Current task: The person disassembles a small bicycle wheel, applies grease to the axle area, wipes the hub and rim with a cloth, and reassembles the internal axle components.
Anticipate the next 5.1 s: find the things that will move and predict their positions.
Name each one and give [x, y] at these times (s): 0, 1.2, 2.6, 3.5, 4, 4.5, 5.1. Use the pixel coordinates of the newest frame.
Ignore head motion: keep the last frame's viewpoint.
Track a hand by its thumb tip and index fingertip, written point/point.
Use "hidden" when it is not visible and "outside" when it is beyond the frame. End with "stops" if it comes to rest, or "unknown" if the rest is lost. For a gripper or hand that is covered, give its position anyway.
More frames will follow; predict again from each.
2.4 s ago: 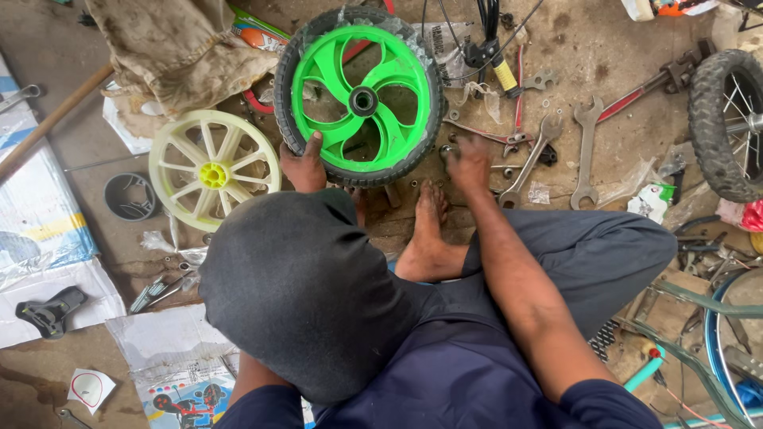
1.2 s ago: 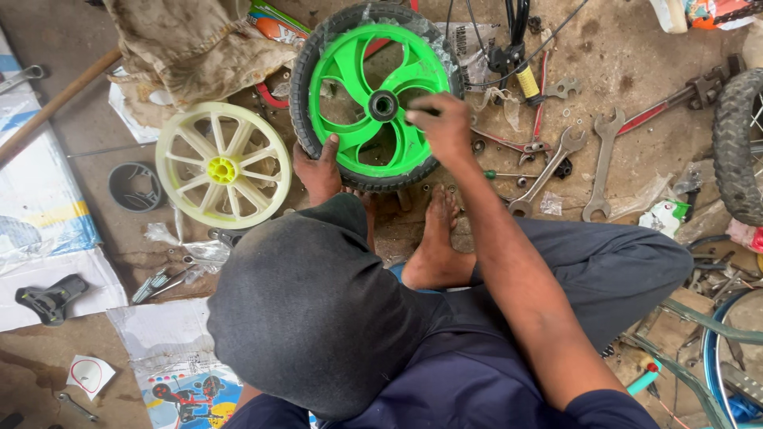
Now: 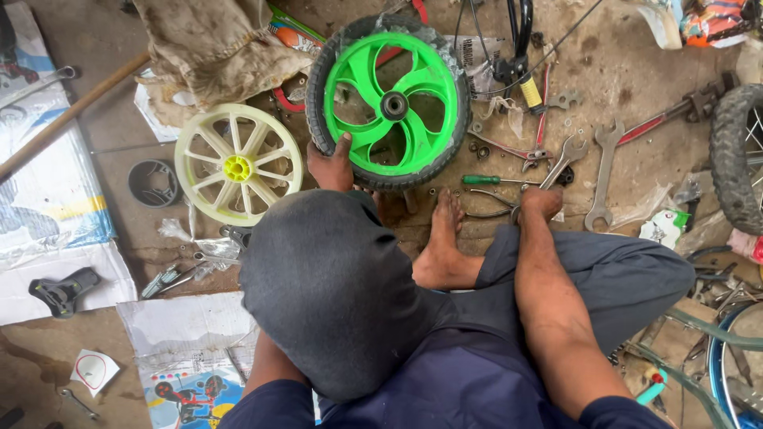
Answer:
green wheel with black tire: [391, 104] [389, 108] [389, 112] [392, 114] [408, 43] [614, 97] [446, 129]
green-handled screwdriver: [495, 180] [495, 180] [495, 180] [495, 180] [495, 180] [504, 175] [520, 167]
small round metal bearing: hidden [507, 171] [452, 154] [406, 126] hidden hidden hidden
left hand: [346, 136]/[330, 136] [343, 137]/[327, 133] [345, 140]/[328, 139] [355, 144]/[324, 135] [348, 111]/[319, 63] [512, 192]/[562, 193] [401, 134]/[369, 99]
right hand: [538, 193]/[549, 192] [519, 180]/[506, 169] [448, 154]/[454, 144] [403, 136]/[409, 128] [540, 144]/[544, 140] [482, 153]/[487, 149] [523, 149]/[526, 138]

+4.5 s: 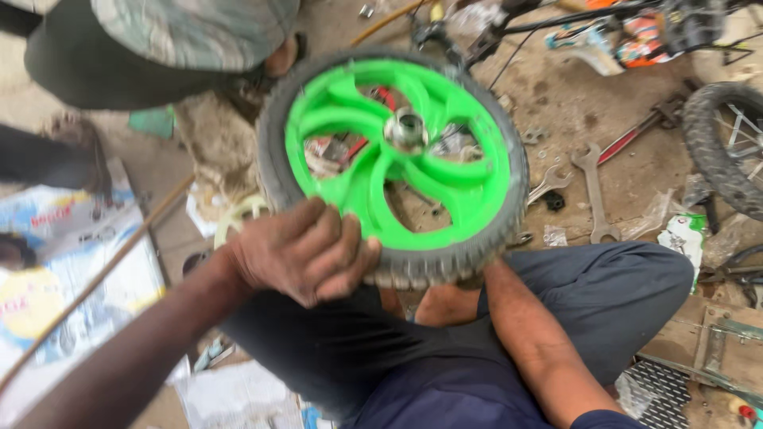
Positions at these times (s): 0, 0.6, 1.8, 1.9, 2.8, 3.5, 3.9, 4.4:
green wheel with black tire: [395, 164] [370, 207] [354, 223] [354, 223] [350, 219] [352, 221] stops
green-handled screwdriver: [450, 228] [472, 222] [390, 233] [388, 231] [480, 203] [515, 218] stops
left hand: [359, 245]/[373, 237] [333, 220]/[303, 201] [362, 226]/[353, 214] [363, 226]/[355, 214] [349, 213]/[344, 215] [353, 215]/[346, 215] [347, 216]/[347, 214] [348, 218]/[348, 221]
right hand: [467, 216]/[472, 212] [478, 205]/[480, 195] [407, 239]/[408, 236] [407, 239]/[407, 237] [478, 209]/[483, 196] [448, 207]/[456, 202] [364, 226]/[360, 207] [355, 228]/[355, 212]

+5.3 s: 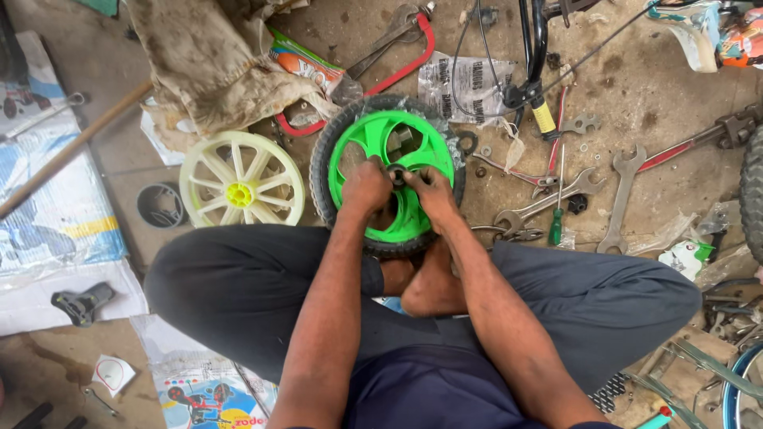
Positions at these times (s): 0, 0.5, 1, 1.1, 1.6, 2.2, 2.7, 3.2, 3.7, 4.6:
green wheel with black tire: [390, 176] [391, 171] [401, 172] [397, 172] [404, 128] [406, 125] [404, 130] [407, 129] [399, 126] [406, 128]
large double open-ended wrench: [548, 200] [548, 200] [548, 200] [548, 200] [548, 200] [415, 167] [434, 162] [437, 167] [516, 175] [449, 178]
left hand: [392, 172]/[379, 169] [387, 169]/[375, 165] [331, 153]/[308, 156] [338, 154]/[325, 167] [348, 128]/[338, 146] [350, 136]/[340, 156] [349, 134]/[336, 153] [350, 134]/[336, 153] [348, 139]/[339, 154] [351, 141]/[337, 156]
right hand: [407, 175]/[410, 181] [401, 174]/[406, 178] [493, 160]/[501, 155] [532, 174]/[549, 163] [545, 198]/[564, 198] [418, 189]/[415, 161] [435, 177]/[438, 150] [438, 181]/[442, 152] [498, 178]/[514, 156] [442, 172]/[452, 145]

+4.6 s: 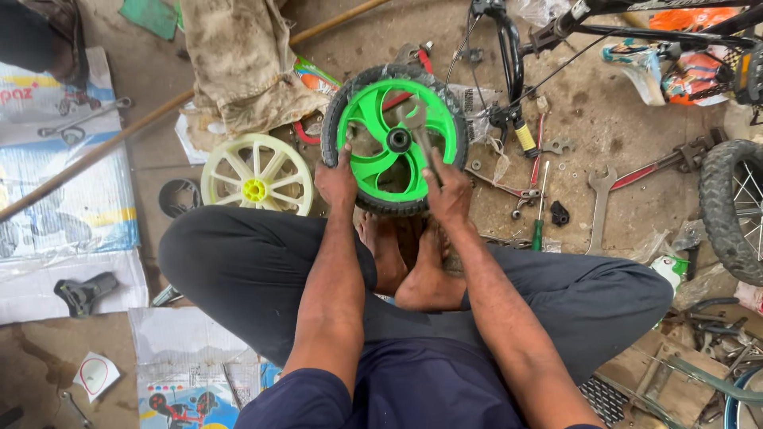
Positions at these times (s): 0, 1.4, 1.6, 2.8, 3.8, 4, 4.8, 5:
green wheel with black tire: [396, 139] [397, 139] [396, 135] outside outside outside outside outside
large double open-ended wrench: [427, 149] [493, 180] [479, 192] stops
left hand: [348, 146]/[335, 163] [353, 145]/[342, 153] [360, 140]/[344, 143] outside outside outside [747, 15]/outside outside
right hand: [425, 171]/[434, 149] [492, 193]/[499, 185] [499, 179]/[505, 171] [667, 20]/outside outside outside outside outside

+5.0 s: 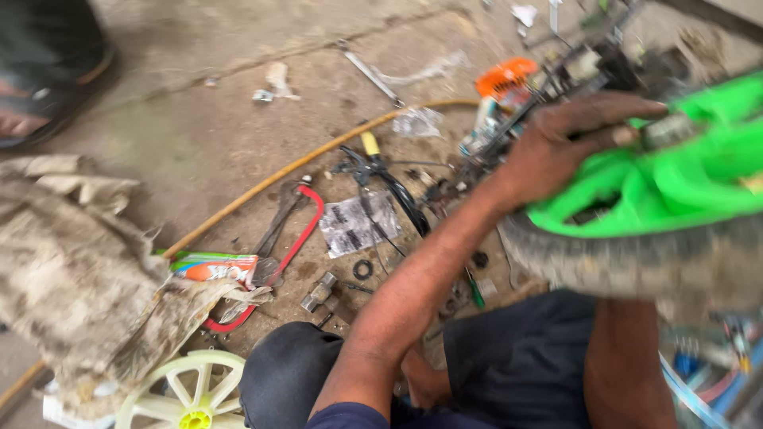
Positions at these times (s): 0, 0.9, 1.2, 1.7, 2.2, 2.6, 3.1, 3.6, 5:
green wheel with black tire: [656, 191] [633, 157] [658, 194] [428, 284] [381, 356] [356, 363] outside outside [239, 341]
stained beige cloth: [89, 280] [89, 280] [89, 280] [89, 280] [89, 280] [89, 280] [89, 280] [89, 280] [310, 303]
left hand: [630, 138]/[644, 112] [576, 121]/[593, 105] [626, 122]/[632, 111] [421, 276]/[427, 265] [356, 362]/[366, 341] [331, 389]/[346, 359] outside outside [204, 321]/[224, 289]
right hand: [647, 173]/[659, 149] [629, 184]/[637, 170] [617, 197]/[653, 177] [495, 311]/[552, 281] [419, 340]/[406, 316] [399, 358]/[395, 332] [341, 287]/[346, 285] [295, 306]/[291, 291] [304, 311]/[301, 300]

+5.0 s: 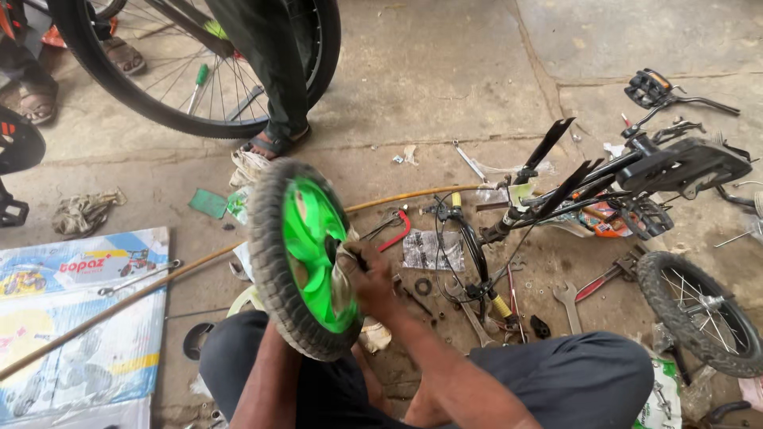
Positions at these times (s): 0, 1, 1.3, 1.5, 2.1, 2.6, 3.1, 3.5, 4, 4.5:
green wheel with black tire: [308, 259] [280, 263] [280, 268] [300, 270] [292, 270] [315, 243] [312, 271] [306, 266] [312, 277] [325, 277]
stained beige cloth: [354, 276] [347, 285] [340, 293] [337, 285] [339, 275] [383, 225] [364, 261] [374, 240] [365, 255] [376, 255]
left hand: [299, 231]/[314, 228] [270, 251]/[280, 245] [275, 252]/[281, 247] [296, 253]/[287, 249] [264, 249]/[281, 249] [162, 268]/[188, 258] [288, 248]/[308, 238] [287, 259]/[301, 249] [299, 251]/[312, 241] [320, 253]/[333, 242]
right hand: [348, 261]/[349, 254] [351, 262]/[338, 257] [340, 271]/[329, 265] [331, 268]/[326, 269] [367, 261]/[349, 261] [399, 246]/[398, 210] [339, 299]/[333, 284] [367, 256]/[365, 251] [368, 288]/[346, 262] [367, 273]/[362, 277]

